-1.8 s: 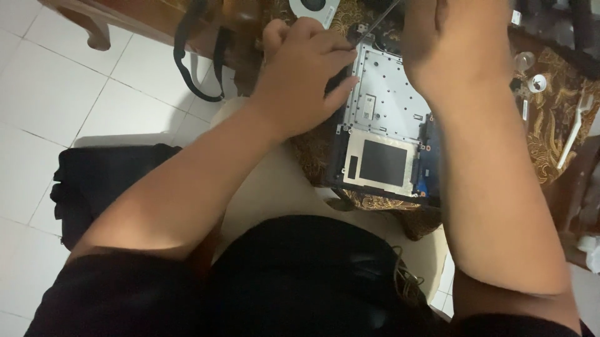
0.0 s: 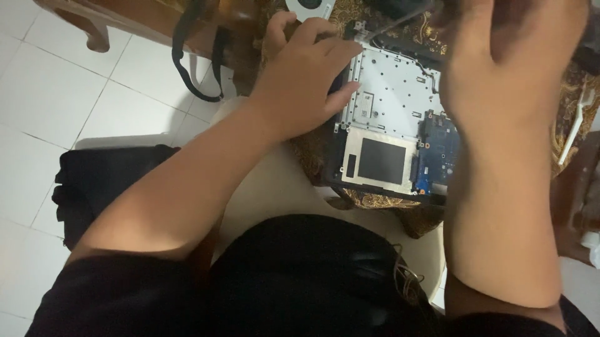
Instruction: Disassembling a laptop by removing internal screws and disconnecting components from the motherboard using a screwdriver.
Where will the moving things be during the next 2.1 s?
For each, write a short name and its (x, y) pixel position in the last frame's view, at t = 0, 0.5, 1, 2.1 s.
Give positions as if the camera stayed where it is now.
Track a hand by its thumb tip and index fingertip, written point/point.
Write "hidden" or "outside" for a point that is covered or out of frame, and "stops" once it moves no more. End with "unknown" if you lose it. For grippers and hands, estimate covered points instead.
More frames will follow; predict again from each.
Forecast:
long-shaft screwdriver: hidden hidden outside (547, 139)
left hand: (357, 83)/(359, 51) (360, 133)/(341, 118) (354, 200)/(365, 126) (358, 181)/(382, 181)

